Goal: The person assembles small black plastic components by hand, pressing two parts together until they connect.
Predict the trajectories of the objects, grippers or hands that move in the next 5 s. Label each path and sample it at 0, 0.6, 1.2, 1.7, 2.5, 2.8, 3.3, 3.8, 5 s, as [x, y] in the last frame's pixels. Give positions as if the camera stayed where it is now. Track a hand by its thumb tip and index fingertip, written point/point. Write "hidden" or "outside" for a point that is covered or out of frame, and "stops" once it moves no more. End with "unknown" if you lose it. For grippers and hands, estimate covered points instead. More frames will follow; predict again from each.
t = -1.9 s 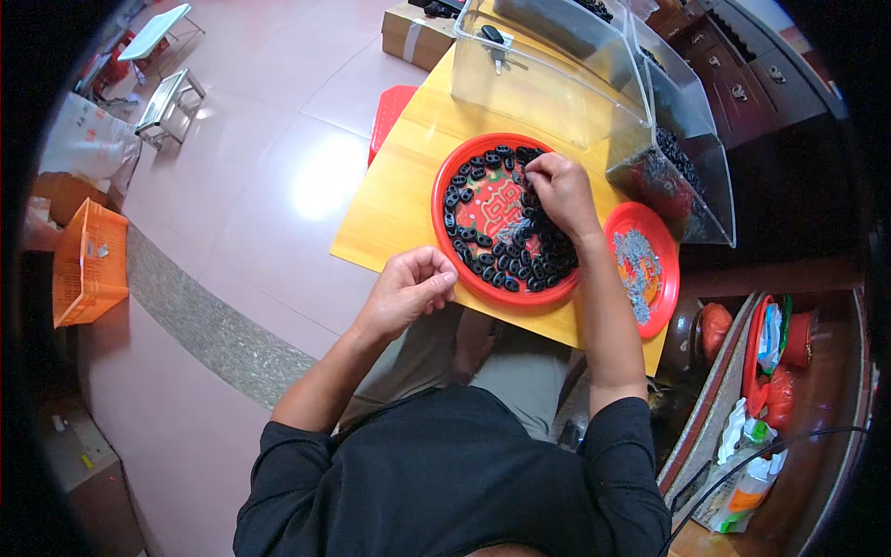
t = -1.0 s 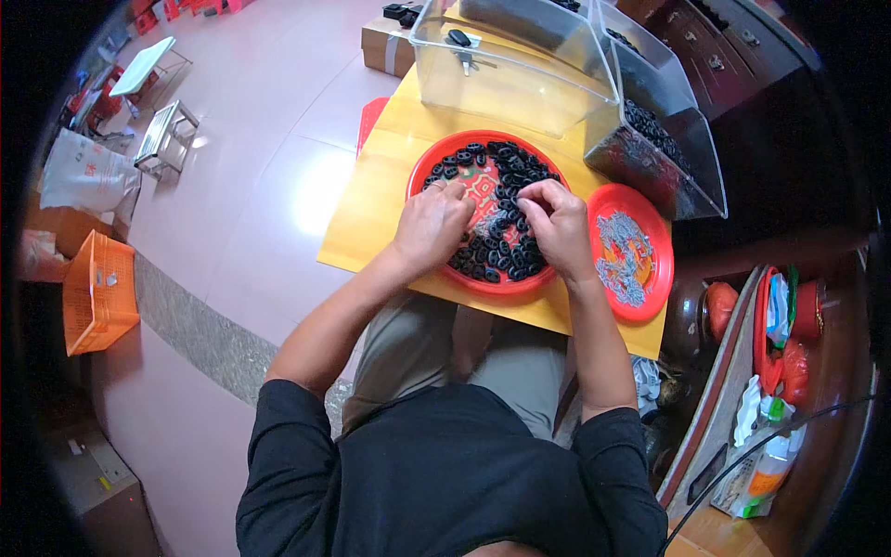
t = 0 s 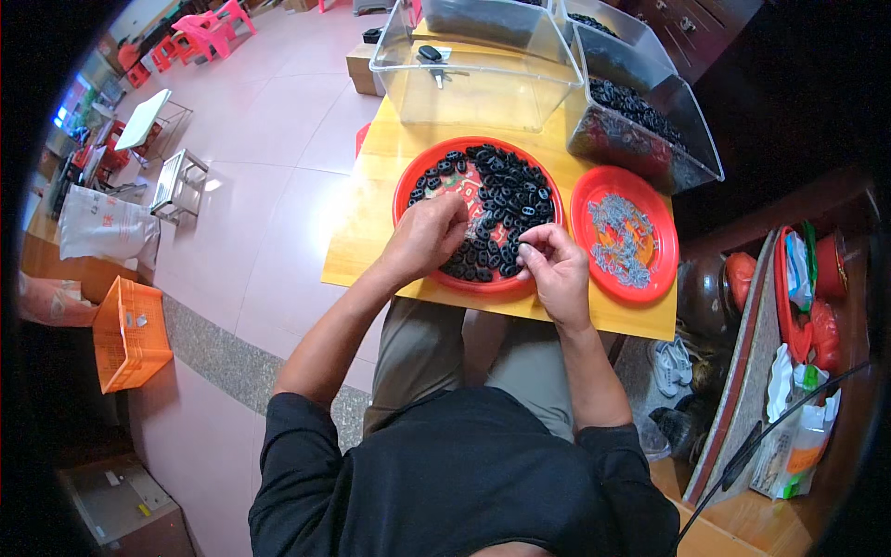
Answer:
small black plastic plunger: [519, 241] [500, 244] [497, 253] [498, 254] [511, 251] [510, 257] [504, 270] [523, 264] [537, 275]
tiny metal spring: hidden [494, 243] [493, 249] [495, 252] [490, 240] [495, 253] [500, 266] hidden hidden
left hand: [462, 224]/[455, 224] [489, 244]/[492, 251] [488, 246]/[491, 256] [489, 248]/[493, 258] [483, 239]/[496, 258] [492, 254]/[491, 267] [494, 261]/[491, 273] [490, 237]/[482, 239] [433, 208]/[428, 205]
right hand: [521, 246]/[521, 242] [502, 250]/[503, 234] [502, 258]/[503, 254] [505, 257]/[504, 252] [515, 254]/[513, 250] [513, 258]/[511, 252] [510, 264]/[510, 277] [524, 263]/[525, 275] [543, 271]/[540, 281]

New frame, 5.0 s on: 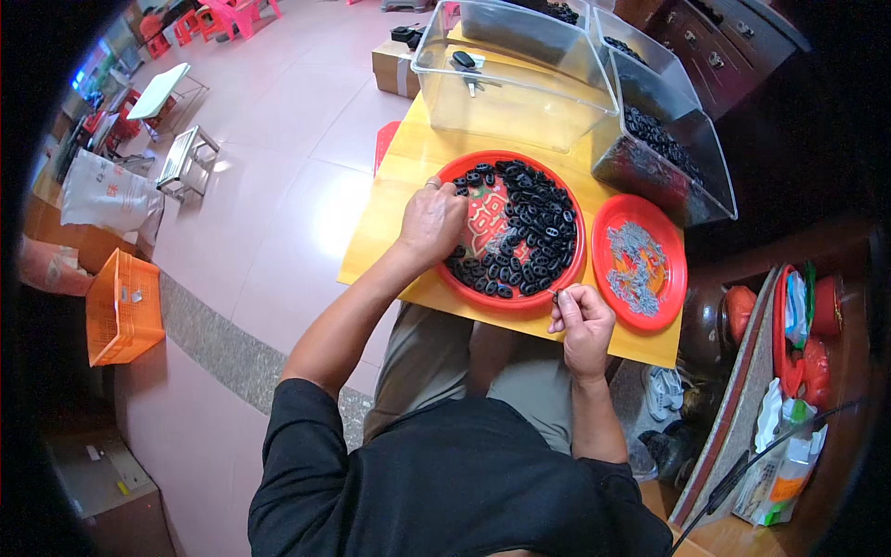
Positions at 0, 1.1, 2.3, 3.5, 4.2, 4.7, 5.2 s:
small black plastic plunger: [557, 295] [536, 281] [519, 293] [507, 288] [501, 289] [497, 289] hidden
left hand: [458, 217]/[453, 213] [497, 276]/[497, 262] [499, 308]/[497, 286] [493, 300]/[486, 288] [492, 298]/[483, 288] [491, 294]/[481, 287] [487, 303]/[478, 296]
right hand: [563, 293]/[559, 302] [535, 282]/[538, 296] [530, 290]/[523, 285] [520, 287]/[516, 285] [506, 296]/[506, 286] [499, 313]/[502, 280] [499, 315]/[497, 291]

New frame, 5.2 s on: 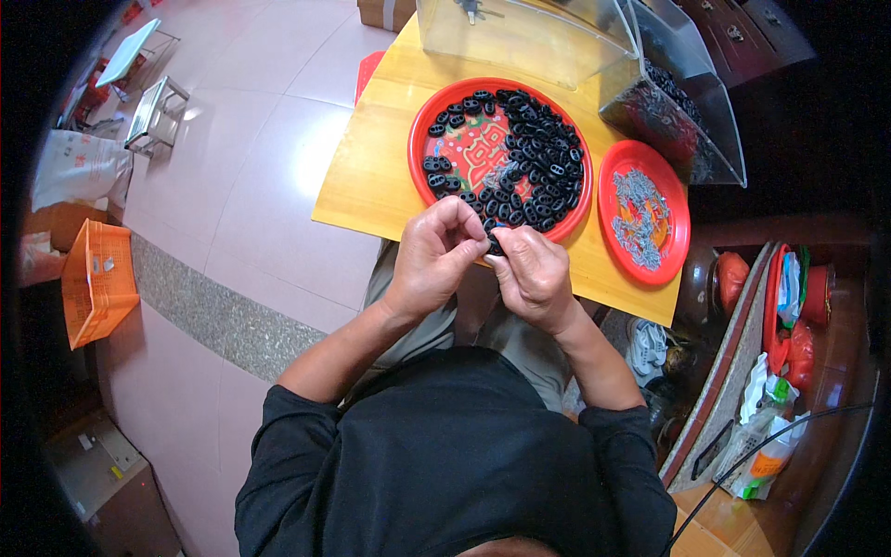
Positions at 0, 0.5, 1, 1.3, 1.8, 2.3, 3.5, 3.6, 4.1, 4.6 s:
small black plastic plunger: hidden hidden hidden hidden hidden hidden [547, 204] [541, 201] [526, 194] [523, 187]
left hand: [486, 245]/[476, 237] [472, 259]/[473, 255] [443, 280]/[441, 281] [443, 283]/[439, 285] [444, 283]/[441, 285] [444, 288]/[438, 289] [485, 166]/[488, 160] [492, 166]/[492, 160] [496, 163]/[490, 161] [502, 162]/[494, 159]
right hand: [498, 259]/[498, 232] [658, 182]/[659, 163] [626, 132]/[621, 115] [465, 204]/[448, 186] [451, 155]/[450, 142] [447, 141]/[454, 136] [549, 208]/[552, 208] [543, 205]/[546, 205] [530, 197]/[533, 196] [527, 192]/[530, 192]

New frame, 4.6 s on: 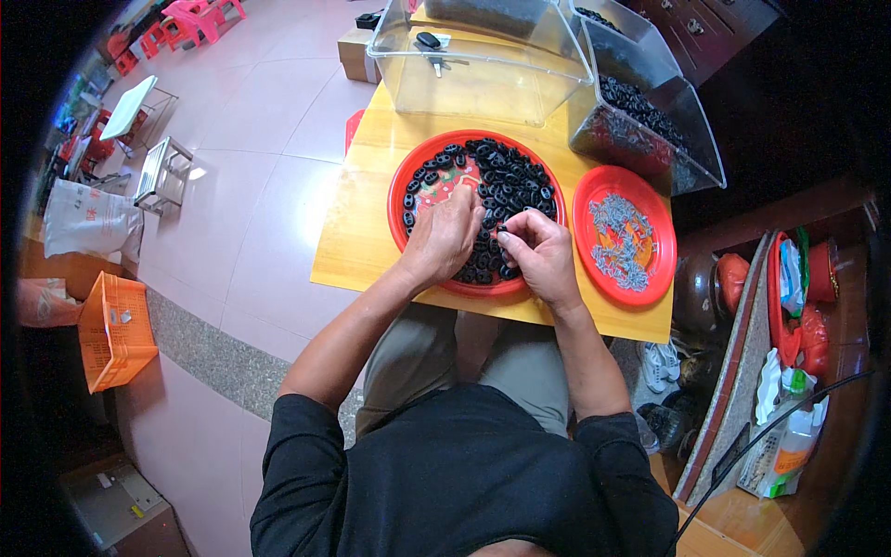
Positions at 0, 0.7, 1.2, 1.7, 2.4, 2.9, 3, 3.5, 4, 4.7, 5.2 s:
small black plastic plunger: [497, 233] [534, 221] [536, 227] [533, 230] [521, 241] [505, 251] [506, 250] [506, 250] [507, 249] [538, 248] [531, 245]
left hand: [474, 212]/[468, 210] [489, 231]/[490, 228] [498, 227]/[498, 227] [496, 230]/[495, 227] [499, 246]/[504, 241] [494, 252]/[496, 228] [495, 253]/[495, 227] [495, 253]/[490, 225] [497, 252]/[501, 228] [437, 215]/[437, 201] [436, 218]/[433, 208]
right hand: [501, 236]/[505, 235] [534, 223]/[538, 222] [533, 232]/[537, 234] [531, 236]/[535, 237] [522, 245]/[522, 245] [508, 251]/[507, 254] [509, 252]/[507, 256] [508, 255]/[506, 257] [508, 251]/[509, 258] [538, 251]/[539, 254] [531, 247]/[531, 249]

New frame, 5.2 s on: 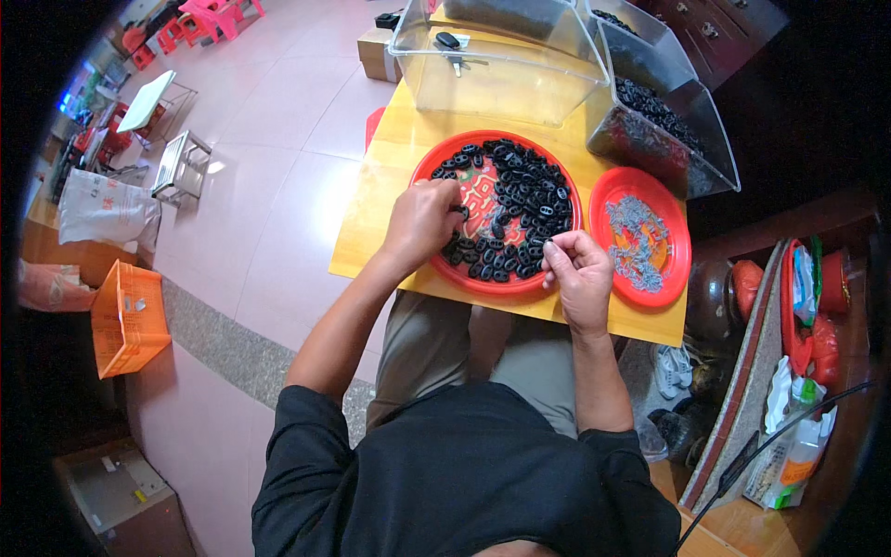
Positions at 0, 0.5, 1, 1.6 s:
small black plastic plunger: [547, 242] [510, 253] [504, 262] [503, 252]
black oval plastic housing: [461, 213] [496, 264] [497, 270] [504, 261]
left hand: [454, 213]/[452, 204] [487, 263]/[490, 255] [490, 273]/[491, 264] [493, 262]/[489, 260]
right hand: [548, 244]/[548, 246] [517, 257]/[523, 257] [513, 262]/[521, 264] [503, 280]/[508, 235]

